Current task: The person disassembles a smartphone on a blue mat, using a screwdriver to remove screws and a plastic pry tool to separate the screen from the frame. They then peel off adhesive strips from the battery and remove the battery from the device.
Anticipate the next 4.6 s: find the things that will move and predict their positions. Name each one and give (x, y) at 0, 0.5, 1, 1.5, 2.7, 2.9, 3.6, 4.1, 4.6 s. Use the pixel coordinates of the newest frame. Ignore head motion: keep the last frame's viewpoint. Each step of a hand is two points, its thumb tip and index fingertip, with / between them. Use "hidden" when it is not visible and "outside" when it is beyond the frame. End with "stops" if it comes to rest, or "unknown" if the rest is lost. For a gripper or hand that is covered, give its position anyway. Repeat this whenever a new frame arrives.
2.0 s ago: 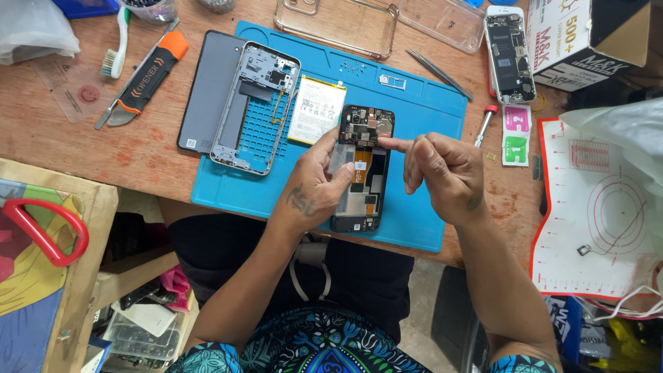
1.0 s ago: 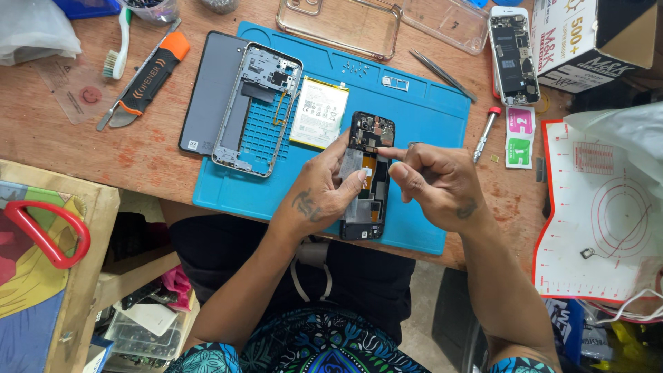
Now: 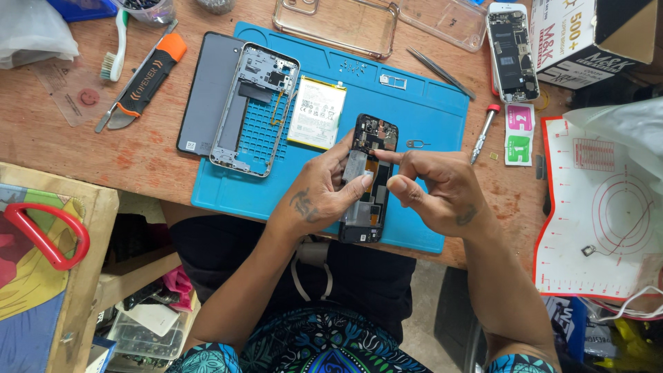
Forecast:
opened black smartphone with exposed circuit board: (369, 179) (372, 184) (372, 187) (354, 145) (335, 128) (335, 128) (325, 126) (327, 131) (333, 133)
left hand: (370, 180)/(365, 125) (375, 185)/(368, 128) (363, 181)/(375, 131) (341, 146)/(331, 101) (326, 142)/(301, 93) (327, 142)/(301, 92) (318, 139)/(292, 91) (320, 139)/(297, 91) (324, 140)/(302, 92)
right hand: (396, 176)/(410, 199) (402, 180)/(406, 195) (407, 152)/(399, 177) (459, 138)/(433, 174) (449, 113)/(423, 153) (451, 110)/(423, 150) (429, 104)/(402, 134) (366, 180)/(364, 166) (369, 168)/(357, 161)

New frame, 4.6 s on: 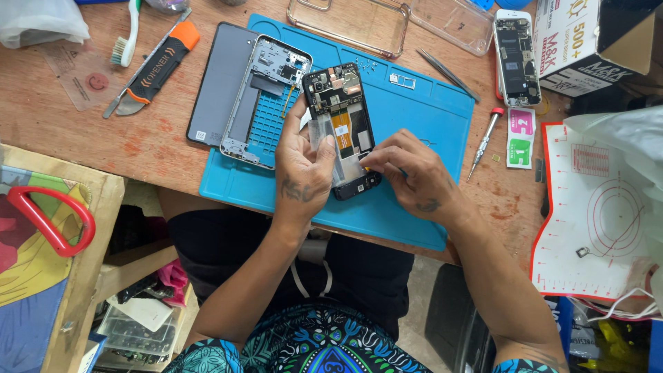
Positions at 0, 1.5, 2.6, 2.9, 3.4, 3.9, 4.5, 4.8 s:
opened black smartphone with exposed circuit board: (343, 132) (337, 132) (361, 162) (360, 161) (339, 143) (326, 123) (349, 110) (352, 111)
left hand: (334, 138)/(314, 90) (319, 132)/(346, 104) (349, 170)/(377, 149) (342, 169)/(368, 147) (325, 149)/(361, 138) (287, 123)/(346, 107) (335, 116)/(351, 81) (343, 119)/(359, 93)
right hand: (377, 168)/(365, 161) (333, 212)/(355, 156) (369, 147)/(377, 142) (368, 150)/(378, 146) (375, 171)/(390, 169) (335, 214)/(353, 153) (354, 199)/(364, 145) (359, 199)/(366, 141)

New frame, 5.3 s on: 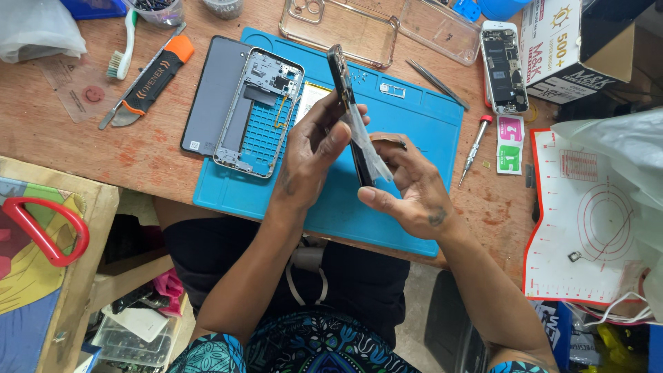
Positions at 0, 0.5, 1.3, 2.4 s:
left hand: (347, 135)/(350, 92) (372, 174)/(348, 82) (355, 174)/(351, 89) (353, 128)/(323, 67)
right hand: (363, 195)/(368, 139) (379, 189)/(376, 144) (371, 192)/(371, 143) (372, 180)/(373, 146)

